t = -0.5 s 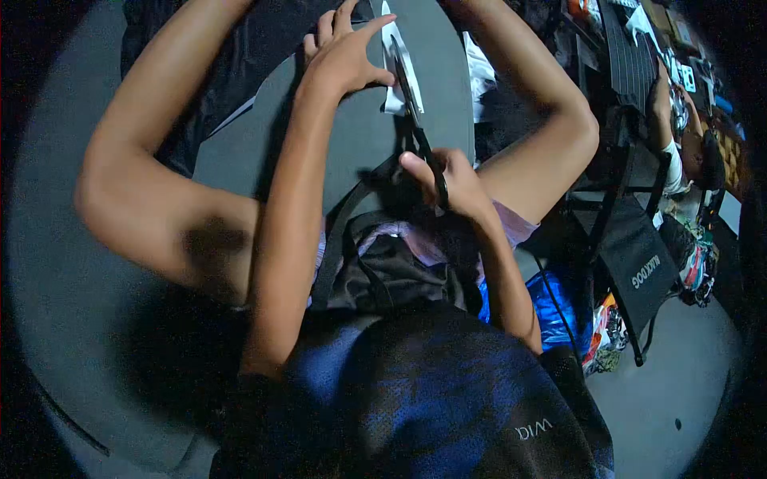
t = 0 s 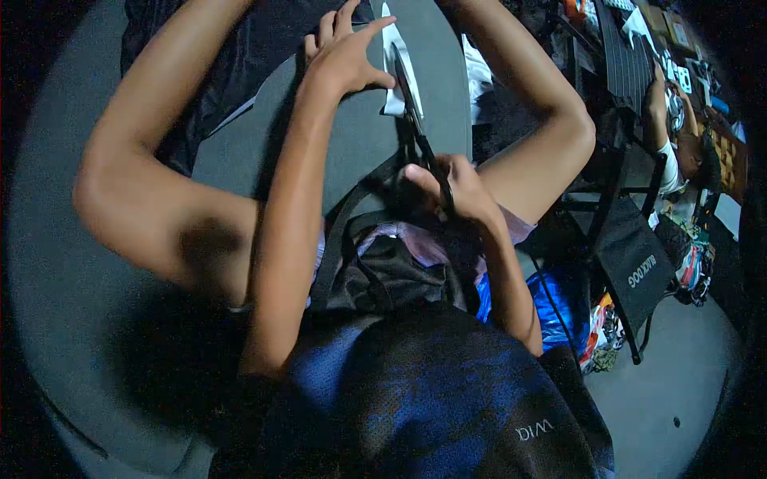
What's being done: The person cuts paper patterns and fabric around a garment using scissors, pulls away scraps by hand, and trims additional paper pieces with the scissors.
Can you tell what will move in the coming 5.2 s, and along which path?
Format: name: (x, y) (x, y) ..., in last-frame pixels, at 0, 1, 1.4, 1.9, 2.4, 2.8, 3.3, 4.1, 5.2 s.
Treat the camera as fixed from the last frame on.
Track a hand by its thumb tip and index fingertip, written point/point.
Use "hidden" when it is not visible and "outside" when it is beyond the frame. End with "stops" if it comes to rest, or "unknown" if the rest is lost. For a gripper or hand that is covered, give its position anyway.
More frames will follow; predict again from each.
black-handled scissors: (417, 128) (415, 115) (408, 106) (409, 103) (411, 111) (410, 92) (414, 98) (425, 90) (442, 160)
white paper strip: (398, 67) (398, 67) (398, 67) (398, 67) (398, 67) (398, 67) (398, 67) (398, 67) (399, 91)
left hand: (379, 82)/(395, 20) (379, 82)/(383, 10) (380, 81)/(382, 7) (388, 71)/(379, 3) (367, 41)/outside (365, 38)/outside (365, 23)/outside (367, 32)/(365, 1) (417, 188)/(425, 148)
right hand: (406, 166)/(422, 184) (398, 139)/(421, 167) (393, 130)/(417, 161) (393, 127)/(415, 162) (396, 134)/(420, 167) (397, 122)/(422, 152) (403, 129)/(430, 157) (418, 124)/(442, 140) (443, 198)/(452, 228)

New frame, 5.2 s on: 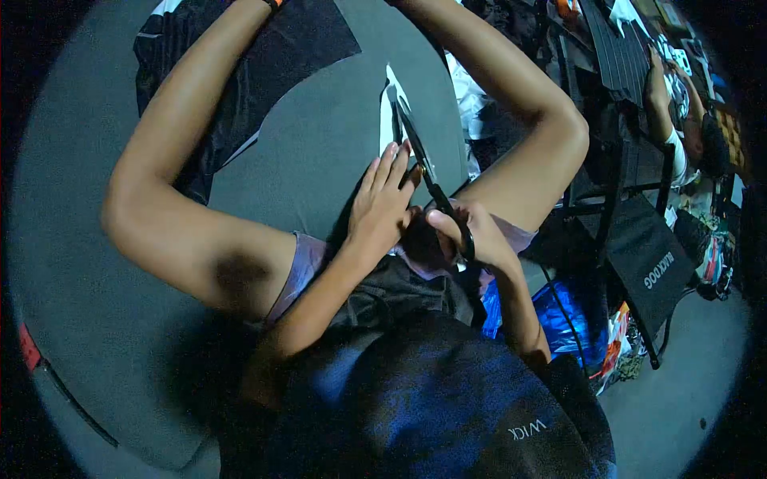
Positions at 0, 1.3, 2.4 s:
black-handled scissors: (428, 177) (405, 149) (396, 181)
white paper strip: (391, 116) (397, 132) (363, 101)
left hand: (413, 206)/(416, 167) (414, 212)/(422, 172) (330, 89)/(372, 88)
right hand: (429, 213)/(444, 241) (401, 161)/(402, 210) (406, 261)/(405, 237)

